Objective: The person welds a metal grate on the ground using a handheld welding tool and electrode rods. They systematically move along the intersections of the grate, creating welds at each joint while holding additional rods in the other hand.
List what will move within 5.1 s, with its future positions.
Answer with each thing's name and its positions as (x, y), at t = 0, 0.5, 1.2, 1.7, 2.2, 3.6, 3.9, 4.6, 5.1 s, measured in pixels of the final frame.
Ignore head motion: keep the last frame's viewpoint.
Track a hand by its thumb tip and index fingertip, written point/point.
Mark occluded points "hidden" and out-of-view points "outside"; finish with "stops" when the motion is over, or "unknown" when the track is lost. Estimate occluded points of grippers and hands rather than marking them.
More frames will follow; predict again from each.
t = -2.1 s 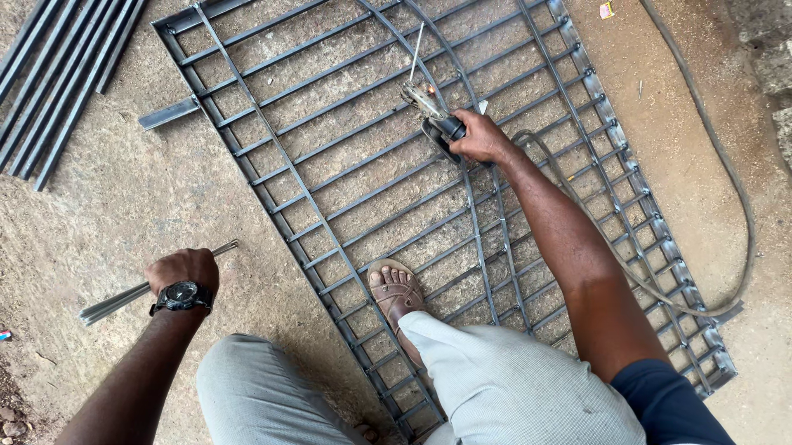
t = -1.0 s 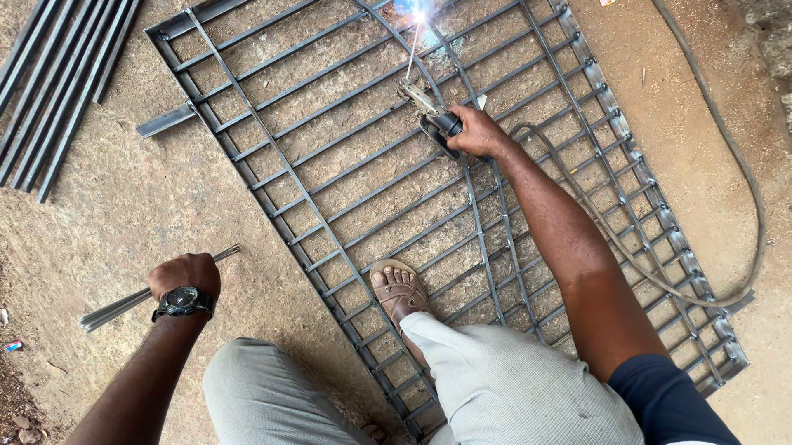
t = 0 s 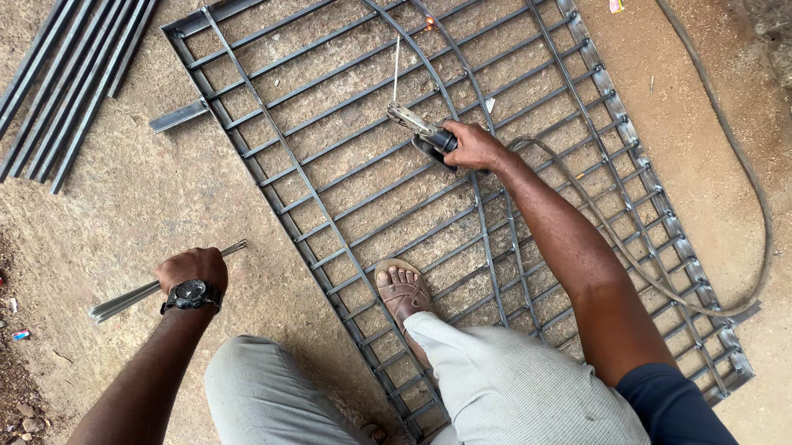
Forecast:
electrode holder with rod and cable: (426, 132) (427, 132) (434, 127) (506, 135) (581, 144) (578, 83) (577, 83) (572, 78) (548, 86)

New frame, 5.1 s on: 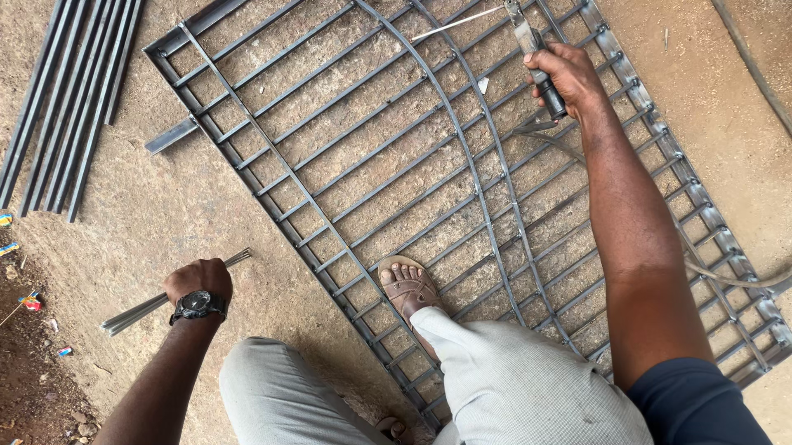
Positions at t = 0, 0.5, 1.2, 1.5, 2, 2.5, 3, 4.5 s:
electrode holder with rod and cable: (536, 61) (538, 62) (533, 68) (540, 78) (596, 137) (589, 136) (587, 141) (558, 150)
right hand: (530, 61)/(532, 57) (533, 60)/(533, 63) (528, 70)/(530, 69) (535, 77)/(536, 68) (596, 139)/(592, 134) (587, 137)/(585, 135) (589, 141)/(585, 139) (556, 154)/(553, 148)

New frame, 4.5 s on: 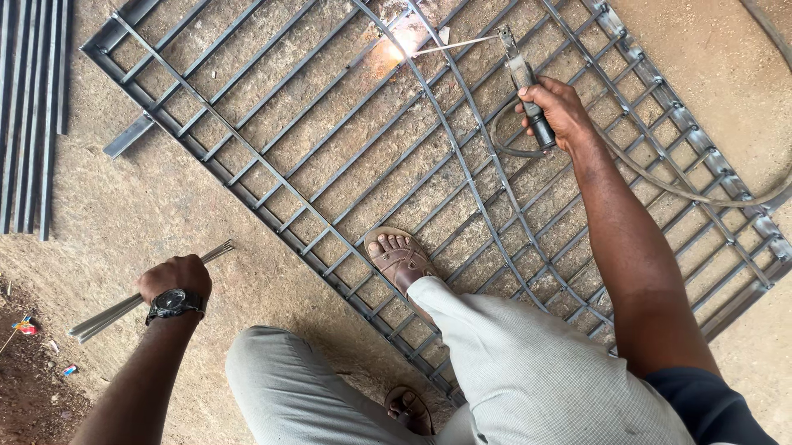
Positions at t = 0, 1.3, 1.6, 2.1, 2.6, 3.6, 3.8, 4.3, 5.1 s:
electrode holder with rod and cable: (526, 89) (530, 102) (601, 132) (586, 154) (578, 154) (573, 154) (576, 155) (546, 168) (544, 178)
bundle of welding rods: (153, 292) (151, 288) (145, 288) (146, 281) (145, 281) (148, 275) stops
left hand: (194, 273)/(187, 283) (193, 269)/(187, 273) (190, 269)/(182, 280) (190, 266)/(183, 273) (193, 266)/(185, 273) (192, 261)/(186, 270) (192, 263)/(184, 269) (192, 260)/(182, 265) (190, 261)/(178, 269)
right hand: (524, 93)/(522, 88) (533, 102)/(525, 101) (603, 143)/(605, 122) (587, 160)/(585, 149) (580, 155)/(579, 144) (573, 161)/(572, 146) (573, 166)/(573, 147) (546, 182)/(547, 165) (544, 184)/(539, 177)

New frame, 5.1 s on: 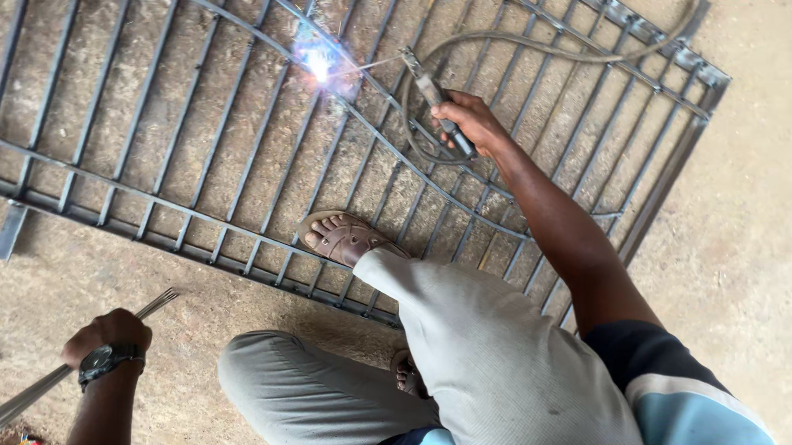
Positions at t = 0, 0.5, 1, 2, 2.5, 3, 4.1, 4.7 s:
electrode holder with rod and cable: (436, 103) (432, 111) (380, 137) (432, 162) (203, 191) outside (22, 192) (35, 195)
bundle of welding rods: (87, 357) (130, 325) (175, 428) outside outside hidden outside outside
right hand: (436, 110)/(432, 103) (428, 128)/(441, 99) (374, 188)/(402, 135) (413, 179)/(429, 167) (217, 237)/(228, 191) (21, 282)/(36, 247) (35, 238)/(53, 189) (37, 234)/(64, 196)

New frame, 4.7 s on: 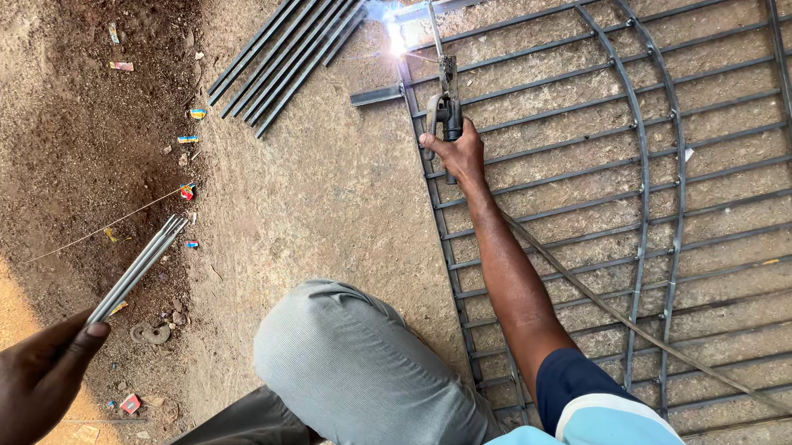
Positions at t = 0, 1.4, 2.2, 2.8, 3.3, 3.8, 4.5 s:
electrode holder with rod and cable: (447, 115) (451, 116) (456, 149) (461, 146) (459, 145) (459, 151) (454, 186)
bundle of welding rods: (124, 287) (179, 294) (189, 296) (189, 299) (194, 298) (205, 291) (225, 272)
left hand: (100, 330)/(97, 314) (155, 332)/(154, 311) (170, 326)/(165, 321) (167, 332)/(163, 323) (175, 327)/(168, 327) (182, 320)/(172, 326) (211, 294)/(200, 293)
right hand: (424, 136)/(447, 126) (430, 136)/(445, 128) (435, 165)/(449, 158) (444, 158)/(454, 156) (441, 159)/(453, 157) (438, 168)/(451, 164) (433, 203)/(447, 194)

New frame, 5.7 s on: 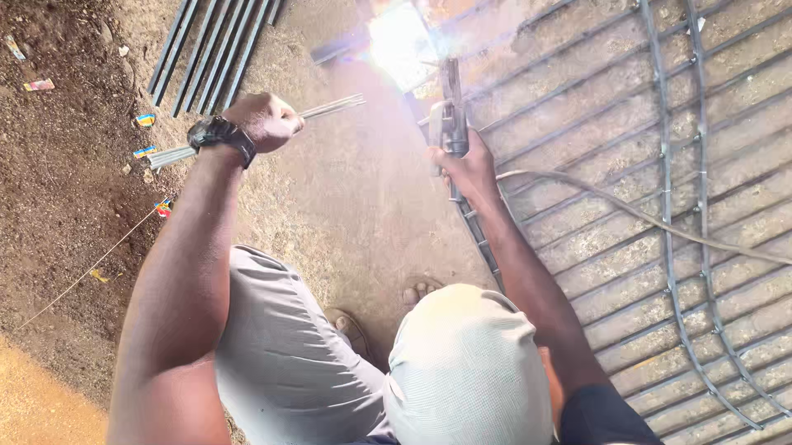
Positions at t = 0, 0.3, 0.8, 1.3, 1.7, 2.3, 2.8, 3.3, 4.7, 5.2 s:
electrode holder with rod and cable: (452, 126) (460, 177) (453, 176) (448, 176) (442, 181) (451, 178) (471, 203) (467, 206) (469, 210) (482, 236)
bundle of welding rods: (256, 129) (214, 155) (226, 155) (260, 156) (258, 160) (262, 149) (276, 132) (276, 135) (270, 140) (271, 144)
left hand: (301, 127)/(293, 128) (263, 142)/(257, 138) (268, 144)/(265, 142) (287, 153)/(287, 160) (284, 157)/(279, 158) (275, 153)/(268, 151) (297, 138)/(284, 143) (296, 137)/(285, 144) (278, 137)/(269, 143) (286, 144)/(272, 154)
right hand: (429, 157)/(446, 147) (436, 198)/(456, 182) (427, 203)/(451, 182) (422, 204)/(449, 177) (413, 209)/(447, 176) (428, 201)/(446, 186) (448, 224)/(464, 207) (444, 229)/(461, 212) (445, 234)/(464, 218) (459, 262)/(478, 242)

